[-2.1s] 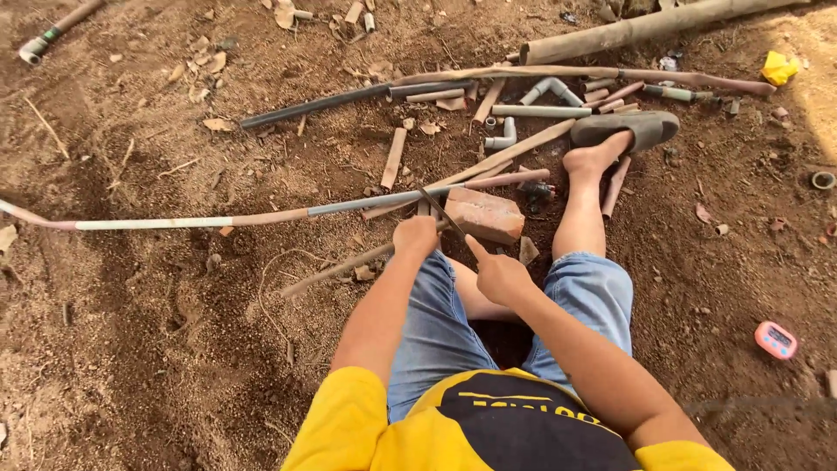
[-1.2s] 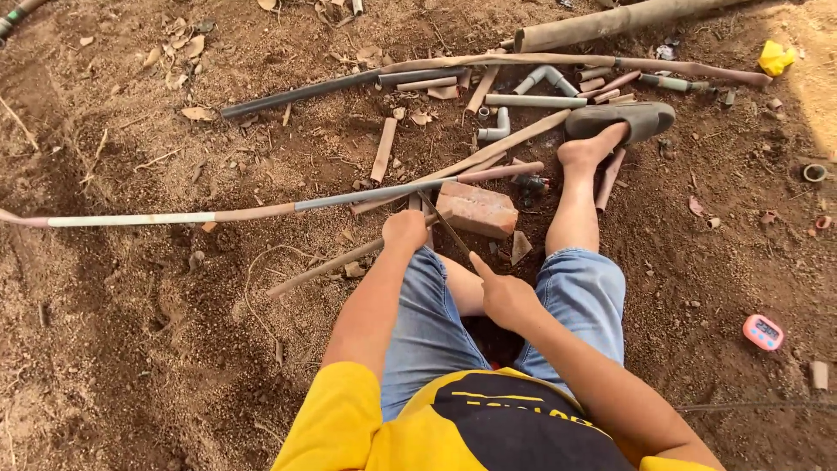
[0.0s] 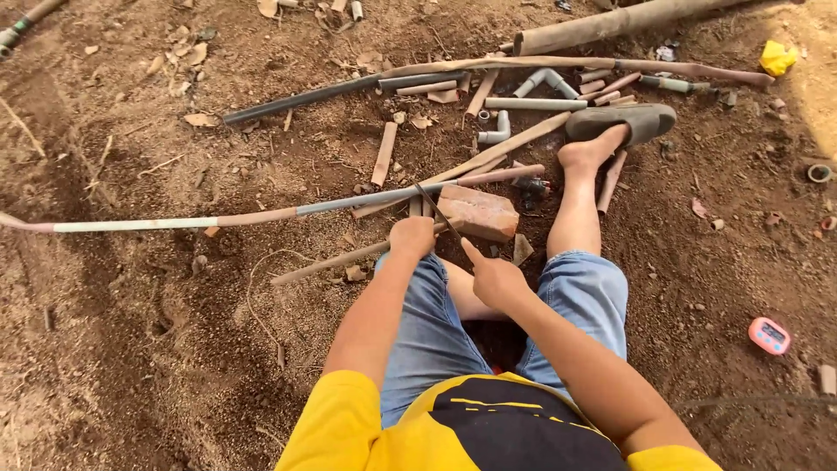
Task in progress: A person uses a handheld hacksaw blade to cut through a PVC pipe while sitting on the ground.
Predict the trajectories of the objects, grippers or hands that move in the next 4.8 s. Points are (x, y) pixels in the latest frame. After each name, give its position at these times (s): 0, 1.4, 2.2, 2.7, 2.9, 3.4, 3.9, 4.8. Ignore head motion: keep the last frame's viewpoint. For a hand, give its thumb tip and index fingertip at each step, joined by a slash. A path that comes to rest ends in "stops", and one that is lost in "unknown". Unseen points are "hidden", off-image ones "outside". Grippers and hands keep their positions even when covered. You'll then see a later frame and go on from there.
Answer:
right hand: (482, 269)/(469, 239) (473, 264)/(462, 234) (489, 287)/(477, 254) (487, 291)/(475, 258) (481, 274)/(470, 243) (480, 278)/(468, 247) (482, 287)/(470, 255) (470, 288)/(468, 250)

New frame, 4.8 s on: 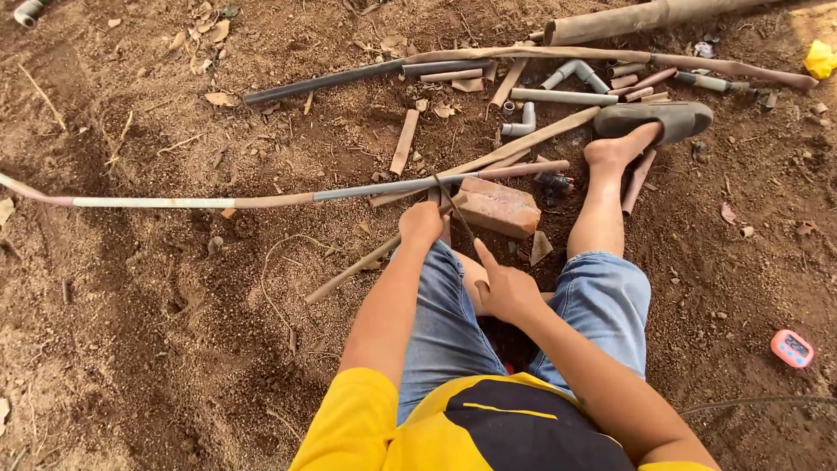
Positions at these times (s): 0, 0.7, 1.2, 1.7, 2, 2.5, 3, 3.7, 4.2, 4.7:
dark hacksaw blade: (460, 218) (461, 223) (461, 220) (461, 219) (464, 230) (462, 225) (458, 223) (460, 227) (458, 226) (460, 235)
thin brown PVC pipe: (386, 247) (378, 246) (382, 252) (383, 254) (385, 258) (384, 258) (384, 258) (383, 261) (373, 259) (370, 262)
left hand: (446, 219)/(434, 220) (444, 225)/(435, 226) (445, 230)/(438, 228) (446, 228)/(439, 231) (438, 227)/(432, 230) (441, 231)/(434, 231) (439, 234)/(436, 232) (445, 238)/(436, 237) stops
right hand: (483, 280)/(482, 242) (480, 290)/(483, 250) (487, 273)/(482, 242) (492, 269)/(484, 241) (501, 292)/(491, 261) (494, 281)/(485, 251) (490, 275)/(480, 246) (494, 278)/(485, 247) (493, 281)/(483, 251) (494, 288)/(484, 258)

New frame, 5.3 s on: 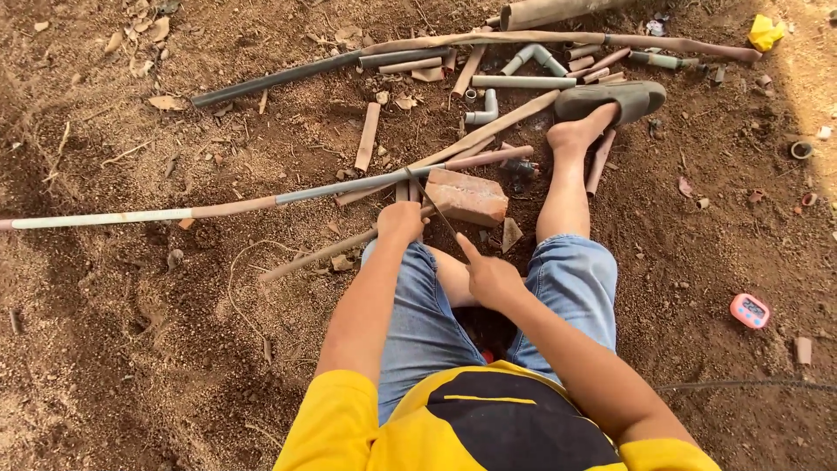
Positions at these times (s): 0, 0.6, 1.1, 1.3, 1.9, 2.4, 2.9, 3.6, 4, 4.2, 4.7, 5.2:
dark hacksaw blade: (438, 211) (437, 210) (438, 216) (436, 210) (437, 211) (437, 212) (436, 210) (436, 210) (438, 212) (440, 217) (437, 215) (459, 233)
thin brown PVC pipe: (352, 241) (355, 245) (350, 248) (359, 249) (362, 248) (362, 251) (360, 250) (363, 249) (363, 256) (367, 256) (368, 253) (377, 251)
right hand: (474, 266)/(464, 238) (472, 262)/(462, 233) (475, 270)/(465, 239) (468, 260)/(459, 232) (470, 262)/(459, 232) (471, 259)/(462, 231) (470, 259)/(460, 231) (470, 265)/(461, 235) (474, 261)/(463, 232) (477, 272)/(466, 242) (474, 266)/(462, 237) (500, 295)/(489, 265)

